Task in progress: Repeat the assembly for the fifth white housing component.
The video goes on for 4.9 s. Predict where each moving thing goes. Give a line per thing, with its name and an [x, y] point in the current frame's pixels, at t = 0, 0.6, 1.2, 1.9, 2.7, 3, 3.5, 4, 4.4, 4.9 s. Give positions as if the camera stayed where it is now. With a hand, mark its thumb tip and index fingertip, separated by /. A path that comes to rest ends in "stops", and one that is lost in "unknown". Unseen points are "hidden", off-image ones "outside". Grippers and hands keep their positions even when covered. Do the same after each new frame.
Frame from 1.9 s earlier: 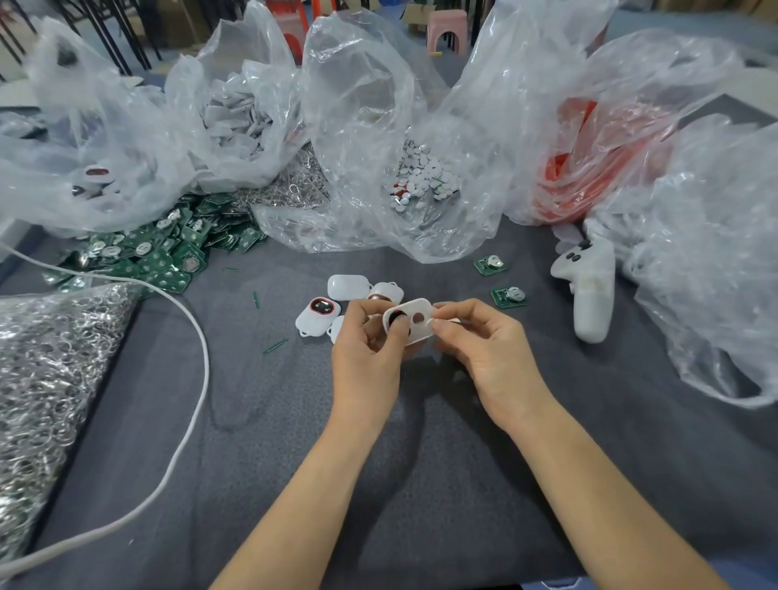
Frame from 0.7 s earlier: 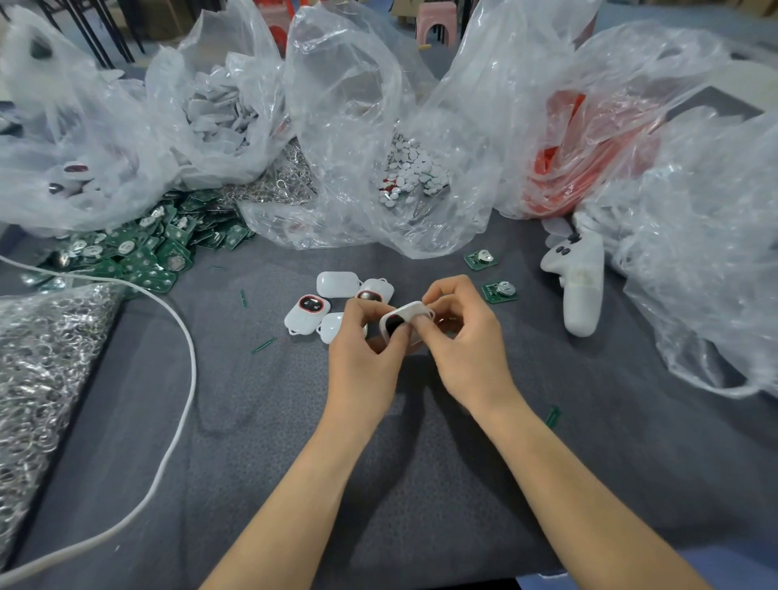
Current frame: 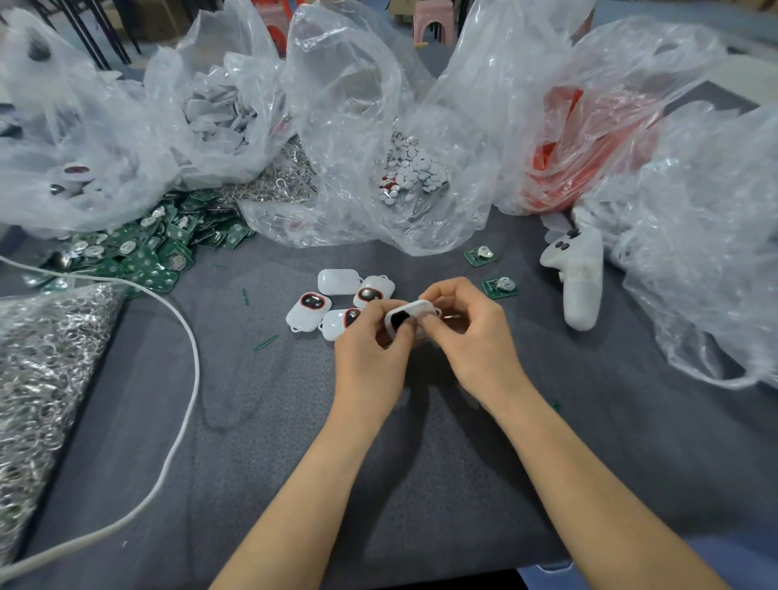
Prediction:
white housing shell with black window: [410, 317] [421, 322] [456, 347] [462, 348] [463, 351] stops
translucent plastic insert: [556, 221] [556, 221] [556, 221] [517, 265] [472, 316] [466, 350] [464, 346] [463, 348] [462, 340] [461, 352]
left hand: [411, 320]/[420, 308] [411, 320]/[421, 311] [469, 365]/[457, 330] [478, 352]/[458, 331] [471, 352]/[462, 310] [438, 349]/[455, 314] [436, 340]/[451, 318] [460, 367]/[456, 314] [426, 361]/[441, 326] [452, 377]/[446, 310]
right hand: [419, 313]/[422, 305] [429, 316]/[432, 306] [466, 333]/[461, 321] [542, 212]/[538, 210] [486, 307]/[494, 305] [475, 340]/[475, 332] [481, 335]/[483, 327] [478, 336]/[481, 326] [477, 335]/[479, 327] [475, 334]/[469, 329]

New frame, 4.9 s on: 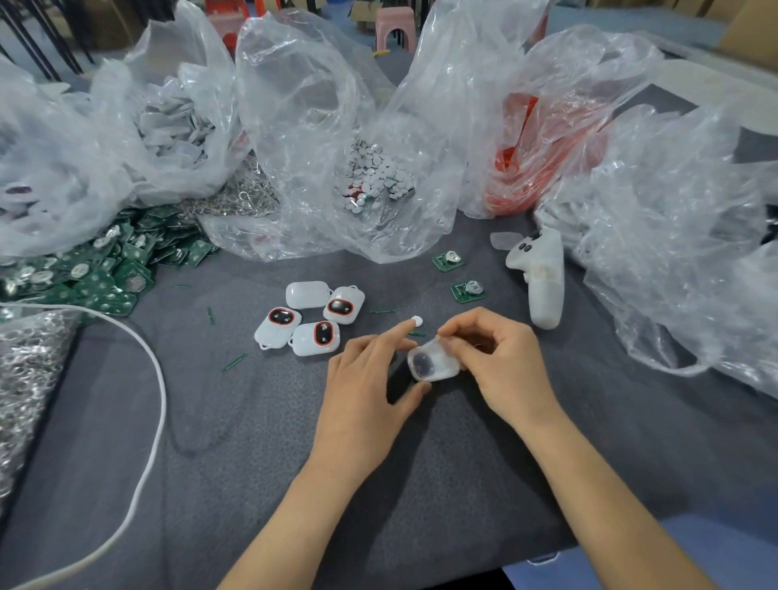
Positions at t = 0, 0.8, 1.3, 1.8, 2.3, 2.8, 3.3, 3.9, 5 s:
white housing shell with black window: [433, 364] [432, 365] [428, 367] [429, 365] [428, 365] [428, 364] [423, 362] [377, 358] [395, 375]
translucent plastic insert: [433, 359] [432, 362] [428, 364] [430, 363] [428, 363] [428, 362] [425, 360] [384, 356] hidden
left hand: [425, 385]/[415, 319] [435, 389]/[419, 321] [434, 391]/[419, 369] [431, 392]/[415, 378] [424, 391]/[418, 376] [424, 390]/[417, 376] [424, 387]/[418, 343] [147, 307]/[142, 273] [398, 328]/[401, 306]
right hand: [446, 341]/[439, 336] [443, 339]/[436, 336] [439, 345]/[430, 342] [436, 351]/[428, 335] [445, 348]/[429, 337] [442, 336]/[433, 344] [444, 323]/[433, 352] [388, 362]/[387, 360] [436, 342]/[432, 333]

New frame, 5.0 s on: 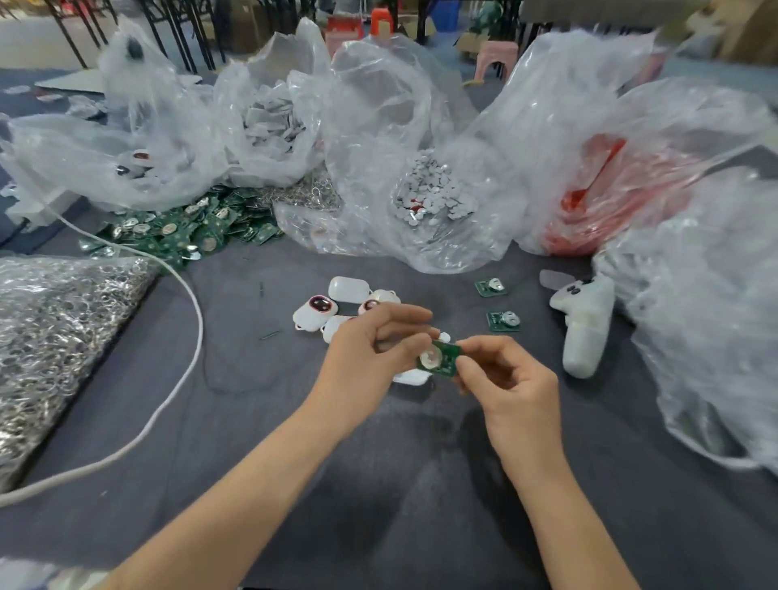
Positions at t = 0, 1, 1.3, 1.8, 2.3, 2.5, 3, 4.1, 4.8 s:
white housing shell with black window: [412, 376] [412, 376] [412, 376] [421, 374] [412, 377] [411, 376] [414, 384] [418, 390] [418, 392]
translucent plastic insert: hidden hidden hidden [422, 373] [414, 377] [413, 377] [411, 385] hidden hidden
green circuit board with coin battery: [439, 358] [442, 359] [449, 354] [476, 349] [450, 363] [448, 364] [435, 374] [423, 388] [425, 390]
left hand: [422, 337]/[429, 317] [431, 374]/[435, 350] [432, 368]/[430, 357] [455, 385]/[421, 315] [432, 405]/[399, 319] [422, 405]/[404, 319] [420, 404]/[412, 359] [435, 415]/[412, 379] [439, 417]/[411, 382]
right hand: [456, 359]/[453, 349] [454, 359]/[454, 345] [462, 354]/[461, 342] [489, 348]/[491, 337] [465, 360]/[462, 343] [462, 360]/[458, 345] [451, 367]/[443, 351] [438, 378]/[428, 363] [437, 377]/[429, 366]

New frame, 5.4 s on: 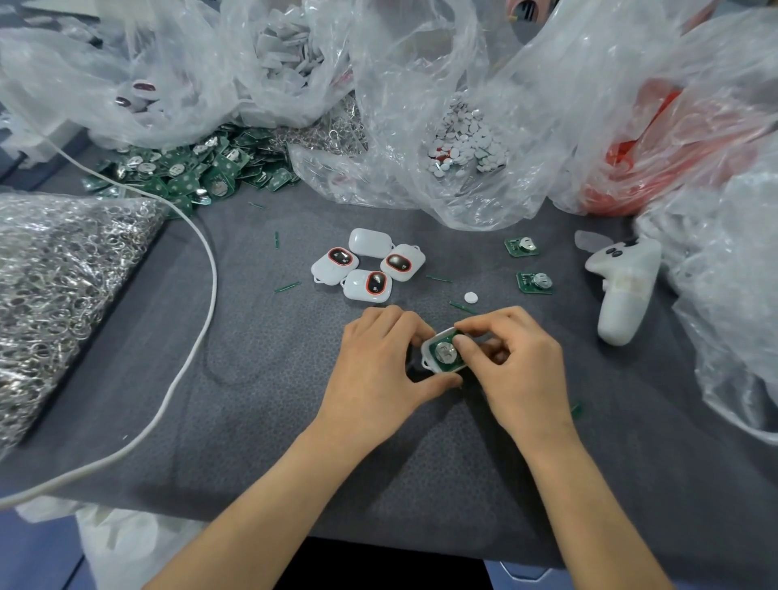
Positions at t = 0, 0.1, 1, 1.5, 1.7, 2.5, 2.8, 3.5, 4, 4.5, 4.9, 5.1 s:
white housing shell with black window: [445, 353] [444, 352] [448, 347] [467, 328] [466, 329] [472, 342] [472, 343] [474, 344] [464, 326] [451, 341] [435, 325] [425, 318]
green circuit board with coin battery: [447, 352] [446, 351] [449, 346] [467, 326] [467, 326] [473, 338] [472, 341] [474, 341] [465, 324] [453, 338] [435, 324] [425, 318]
left hand: [463, 377]/[432, 345] [464, 378]/[433, 346] [447, 351]/[454, 333] [466, 334]/[469, 318] [466, 334]/[469, 315] [471, 350]/[470, 333] [470, 352]/[469, 335] [471, 353]/[472, 335] [459, 337]/[464, 316] [287, 266]/[304, 251] [258, 99]/[269, 87] [306, 47]/[323, 44]
right hand: [457, 339]/[453, 327] [456, 341]/[455, 325] [456, 333]/[466, 297] [466, 333]/[465, 310] [471, 328]/[467, 312] [467, 331]/[464, 321] [465, 332]/[464, 326] [469, 333]/[467, 329] [467, 332]/[468, 301] [452, 338]/[450, 310] [409, 360]/[426, 312] [404, 331]/[414, 300]

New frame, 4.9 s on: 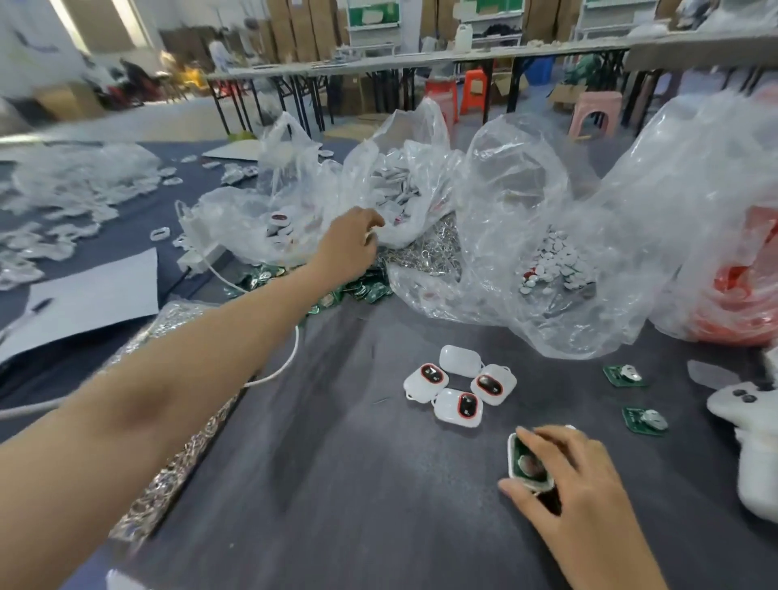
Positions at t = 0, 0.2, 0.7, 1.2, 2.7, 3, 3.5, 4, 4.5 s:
white back cover: hidden hidden hidden hidden [515, 426] [530, 432] [521, 430] [547, 429] [596, 469]
left hand: [368, 235]/[377, 224] [410, 194]/[422, 190] [378, 210]/[387, 207] [385, 217]/[387, 224] [506, 414]/[528, 426] [515, 414]/[542, 433] [494, 414]/[502, 409] [513, 446]/[527, 441] [558, 485]/[540, 404]
right hand: [501, 496]/[519, 444] [498, 467]/[506, 429] [496, 467]/[506, 427] [488, 485]/[508, 439] [541, 445]/[540, 428] [553, 442]/[549, 444] [539, 450]/[540, 450] [562, 438]/[568, 421] [618, 454]/[613, 447]

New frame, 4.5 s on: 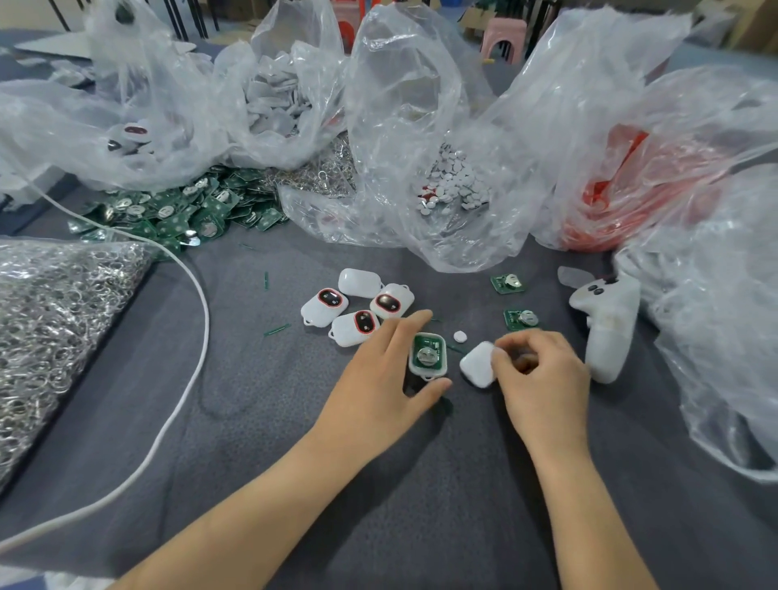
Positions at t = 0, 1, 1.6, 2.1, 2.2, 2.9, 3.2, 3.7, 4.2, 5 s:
white housing shell with black window: [428, 355] [438, 370] [439, 371] [441, 375] [441, 374] [447, 359] [440, 350] [446, 344] [440, 327] [442, 341]
white back cover: [481, 364] [449, 365] [444, 367] [445, 370] [445, 371] [448, 356] [440, 348] [446, 342] [439, 325] [442, 339]
left hand: [449, 382]/[434, 312] [426, 387]/[431, 301] [427, 374]/[438, 324] [429, 374]/[434, 350] [430, 376]/[437, 348] [429, 342]/[439, 342] [422, 336]/[431, 341] [432, 331]/[439, 336] [428, 320]/[426, 316] [436, 335]/[456, 315]
right hand: [499, 349]/[495, 343] [442, 382]/[438, 347] [432, 384]/[435, 350] [434, 389]/[437, 354] [435, 391]/[439, 355] [436, 375]/[444, 347] [444, 333]/[435, 325] [449, 330]/[439, 317] [425, 345]/[450, 301] [425, 356]/[454, 327]

